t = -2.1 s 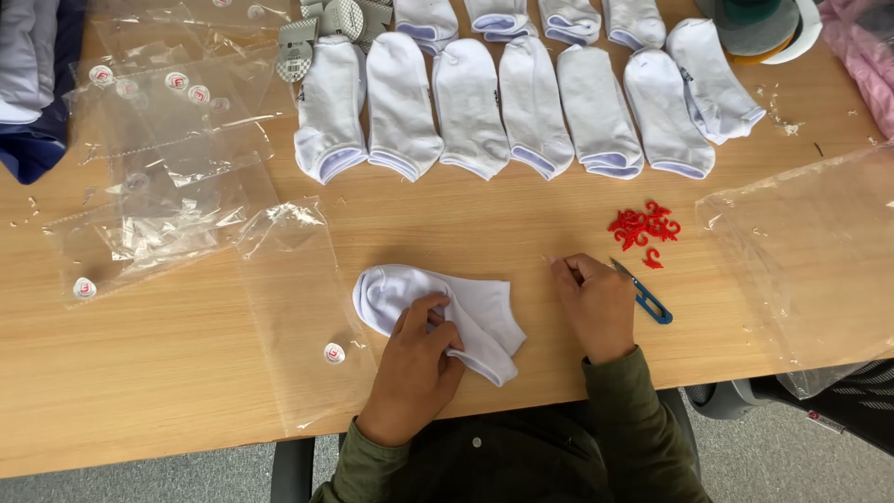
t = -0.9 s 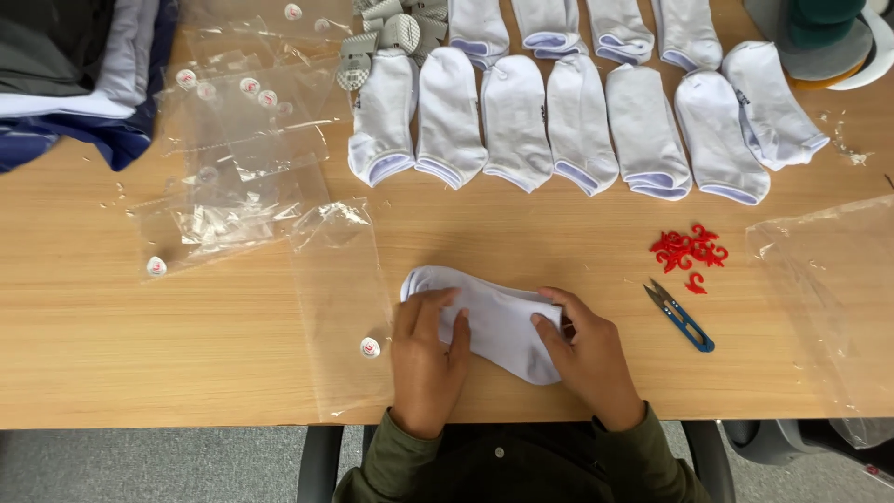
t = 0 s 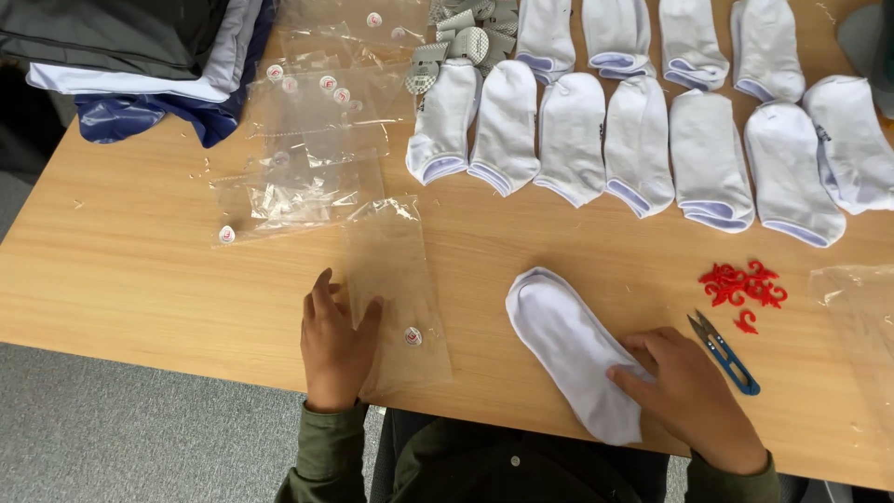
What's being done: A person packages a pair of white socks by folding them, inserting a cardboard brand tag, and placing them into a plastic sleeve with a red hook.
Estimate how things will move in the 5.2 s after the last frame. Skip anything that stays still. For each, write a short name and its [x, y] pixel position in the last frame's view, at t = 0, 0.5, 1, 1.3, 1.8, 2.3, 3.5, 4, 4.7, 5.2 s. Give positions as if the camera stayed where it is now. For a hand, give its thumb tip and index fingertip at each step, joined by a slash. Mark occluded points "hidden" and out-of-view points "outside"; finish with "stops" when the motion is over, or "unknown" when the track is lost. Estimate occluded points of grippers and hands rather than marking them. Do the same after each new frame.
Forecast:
pair of white ankle socks: [576, 354] [568, 349] [583, 325] [583, 325] [574, 323] [589, 318] [600, 311] [596, 315] [564, 314] [578, 318]
clear plastic sleeve: [395, 296] [425, 290] [458, 321] [456, 343] [433, 330] [450, 317] [446, 305] stops
patterned cardboard brand tag: [425, 70] [425, 70] [425, 70] [425, 70] [425, 70] [425, 70] hidden [532, 230] [618, 309] [682, 320]
round white and red size sticker: [413, 337] [450, 347] [458, 355] [463, 359] [470, 366] [465, 362] stops
left hand: [378, 302]/[328, 272] [394, 303]/[388, 273] [435, 323]/[433, 312] [390, 274]/[387, 248] [382, 253]/[373, 222] [414, 241]/[404, 224] [442, 40]/[429, 37] [496, 228]/[488, 254] [529, 287]/[528, 274] [532, 265]/[524, 263]
right hand: [613, 372]/[619, 350] [564, 324]/[578, 326] [512, 363]/[507, 335] [512, 376]/[504, 340] [553, 363]/[568, 331] [556, 357]/[555, 334] [588, 342]/[575, 324] [585, 354]/[580, 330] [627, 309]/[624, 286] [695, 314]/[686, 311]

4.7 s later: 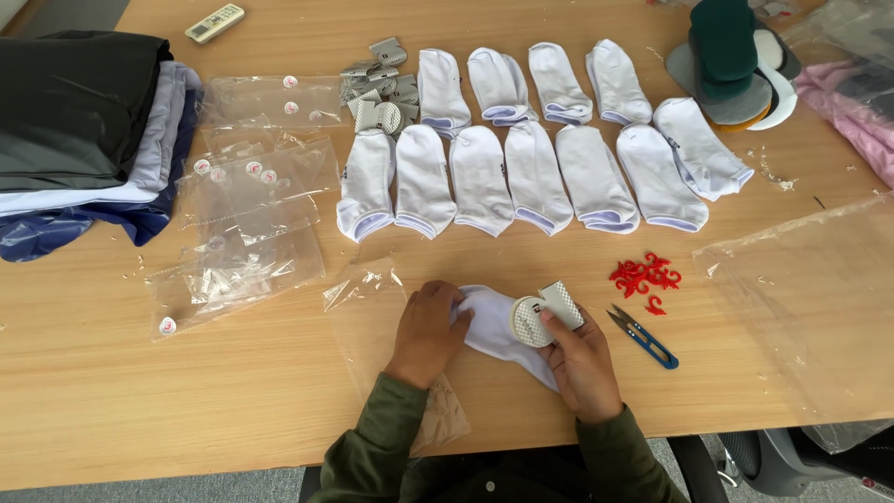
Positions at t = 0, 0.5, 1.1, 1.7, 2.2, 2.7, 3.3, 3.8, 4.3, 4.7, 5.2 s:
clear plastic sleeve: [380, 342] [380, 342] [380, 342] [380, 342] [380, 342] [380, 342] [380, 342] [382, 333] [420, 320] stops
patterned cardboard brand tag: [542, 316] [596, 313] [585, 338] [586, 339] [632, 312] [523, 271] stops
round white and red size sticker: [421, 393] [421, 393] [421, 393] [421, 393] [421, 393] [421, 393] [421, 393] [502, 371] [587, 349] [559, 356] [555, 364]
left hand: [464, 314]/[462, 303] [462, 294]/[457, 293] [465, 293]/[462, 290] [468, 297]/[463, 293] [378, 357]/[380, 337] [156, 345]/[136, 330] [375, 388]/[382, 365] [393, 397]/[404, 368] [469, 394]/[476, 368] [537, 408]/[551, 367] [534, 411]/[551, 368]
right hand: [547, 314]/[543, 295] [603, 305]/[596, 305] [597, 327]/[576, 315] [597, 328]/[569, 312] [640, 319]/[647, 298] [538, 272]/[535, 253] [433, 405]/[427, 392] [431, 390]/[430, 394] [595, 348]/[591, 345] [562, 355]/[560, 349] [558, 360]/[556, 362]

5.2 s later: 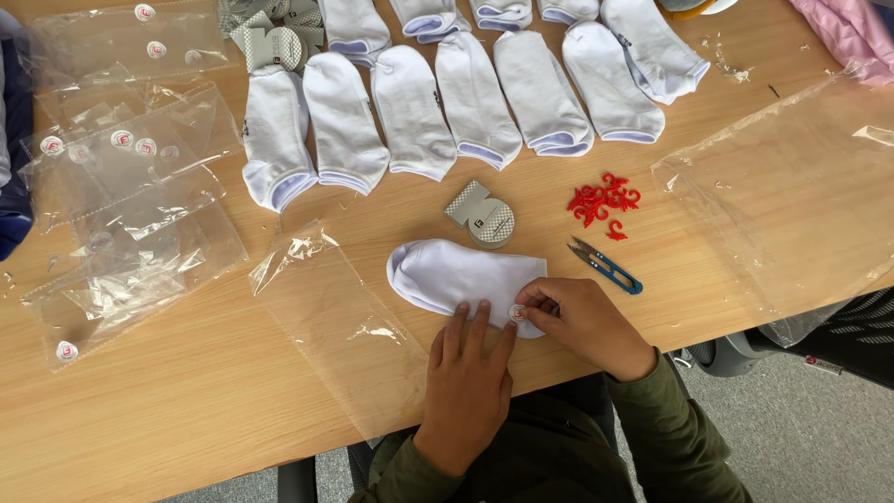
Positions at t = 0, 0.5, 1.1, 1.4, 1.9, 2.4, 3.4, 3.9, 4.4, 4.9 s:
pair of white ankle socks: [468, 282] [468, 282] [468, 282] [468, 282] [468, 282] [474, 287] [468, 293] [452, 287] [454, 301] [469, 302]
round white and red size sticker: [518, 313] [531, 307] [520, 314] [520, 315] [520, 313] [520, 312] [512, 315] [509, 319] [506, 324] [483, 346]
left hand: [501, 368]/[514, 322] [503, 368]/[512, 326] [501, 370]/[511, 327] [500, 372]/[510, 327] [502, 368]/[513, 324] [450, 337]/[449, 302] [386, 269]/[391, 269] [393, 270]/[394, 252] [400, 276]/[383, 250] [429, 260]/[444, 252]
right hand: [520, 312]/[518, 313] [533, 307]/[530, 305] [524, 316]/[523, 306] [522, 316]/[533, 300] [519, 346]/[511, 315] [523, 284]/[523, 262] [512, 290]/[513, 275] [432, 283]/[428, 221] [426, 279]/[426, 263] [442, 267]/[444, 251]

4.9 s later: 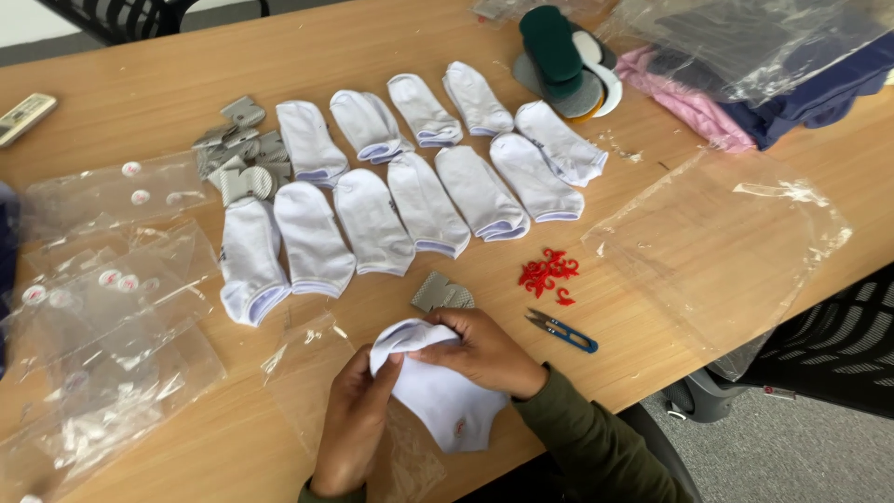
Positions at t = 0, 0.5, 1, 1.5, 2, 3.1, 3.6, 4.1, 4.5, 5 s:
pair of white ankle socks: [440, 384] [400, 383] [401, 379] [403, 378] [400, 379] [402, 369] [403, 372] [403, 377] [393, 389] [383, 395]
patterned cardboard brand tag: [443, 295] [444, 300] [442, 319] [441, 321] [443, 319] [456, 301] [460, 296] [451, 292] [439, 326] [429, 335]
round white and red size sticker: [461, 426] [430, 421] [429, 417] [430, 414] [427, 416] [431, 410] [425, 414] [425, 418] [420, 420] [412, 422]
left hand: [398, 351]/[412, 341] [350, 347]/[366, 326] [350, 338]/[361, 329] [356, 346]/[359, 330] [355, 352]/[356, 327] [353, 345]/[360, 329] [366, 362]/[363, 334] [363, 357]/[364, 347] [358, 357]/[352, 366] [348, 363]/[351, 346]
right hand: [412, 355]/[413, 340] [455, 313]/[462, 284] [447, 335]/[454, 302] [453, 338]/[456, 304] [445, 352]/[454, 305] [460, 312]/[459, 288] [466, 309]/[462, 285] [461, 295]/[458, 293] [445, 340]/[433, 327] [433, 347]/[435, 347]

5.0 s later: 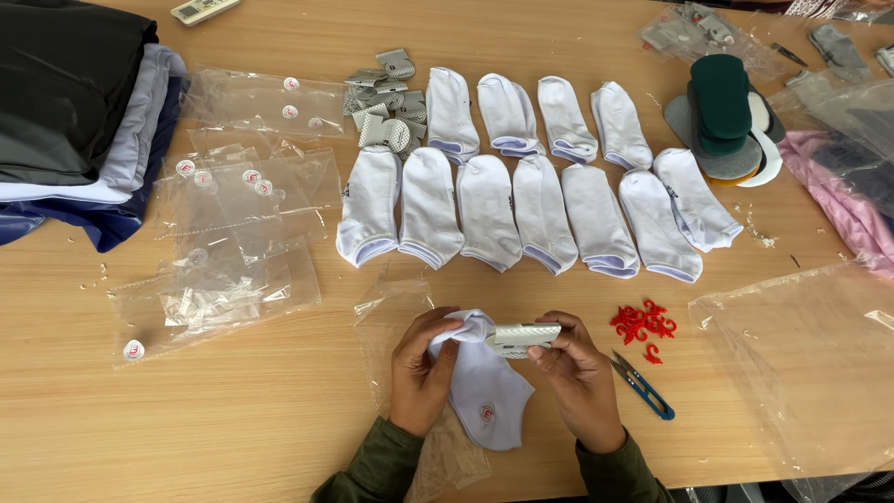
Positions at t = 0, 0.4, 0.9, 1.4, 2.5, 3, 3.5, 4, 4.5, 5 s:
pair of white ankle socks: [483, 380] [486, 381] [486, 388] [488, 392] [482, 397] [482, 396] [489, 394] [478, 373] [496, 384] [511, 385]
patterned cardboard brand tag: [524, 338] [540, 337] [497, 339] [487, 344] [482, 351] [479, 351] [484, 349] [456, 332] [460, 336] [469, 339]
round white and red size sticker: [487, 414] [488, 412] [488, 413] [486, 410] [479, 416] [480, 416] [484, 414] [487, 409] [499, 422] [512, 416]
left hand: [452, 337]/[462, 323] [470, 342]/[469, 331] [470, 349]/[460, 326] [464, 346]/[461, 333] [468, 337]/[459, 325] [461, 333]/[455, 323] [448, 328]/[446, 308] [456, 325]/[446, 310] [458, 332]/[453, 326] [468, 337]/[464, 331]
right hand: [531, 352]/[534, 353] [551, 350]/[546, 343] [511, 354]/[500, 346] [501, 354]/[489, 343] [498, 367]/[479, 320] [491, 347]/[471, 318] [501, 345]/[480, 317] [488, 367]/[484, 329] [488, 341]/[490, 322] [500, 332]/[496, 324]

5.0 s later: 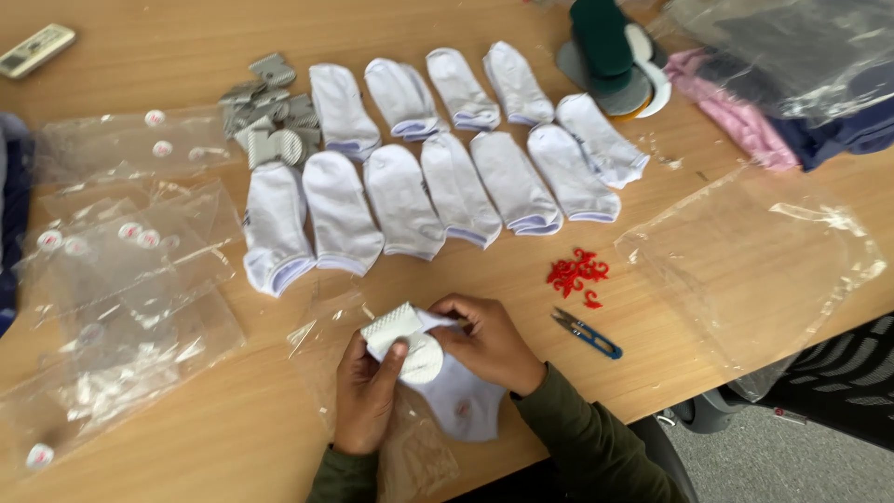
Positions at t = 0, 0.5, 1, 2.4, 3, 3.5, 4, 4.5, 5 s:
pair of white ankle socks: [455, 379] [478, 364] [506, 384] [522, 431] [524, 414] [514, 422] [511, 421] [528, 425] [529, 388]
patterned cardboard brand tag: [404, 344] [398, 341] [427, 349] stops
left hand: [401, 343]/[397, 337] [388, 339]/[363, 318] [464, 388]/[439, 338] [478, 403]/[477, 379] [496, 403]/[497, 382] [481, 396]/[473, 388] [468, 362]/[464, 354] [502, 382]/[490, 360] [390, 386]/[391, 367]
right hand: [432, 328]/[426, 321] [466, 303]/[455, 299] [492, 340]/[489, 325] [521, 408]/[516, 400] [510, 388]/[503, 381] [500, 384]/[503, 373] [485, 379]/[493, 381] [495, 378]/[490, 379] [503, 324]/[492, 332]

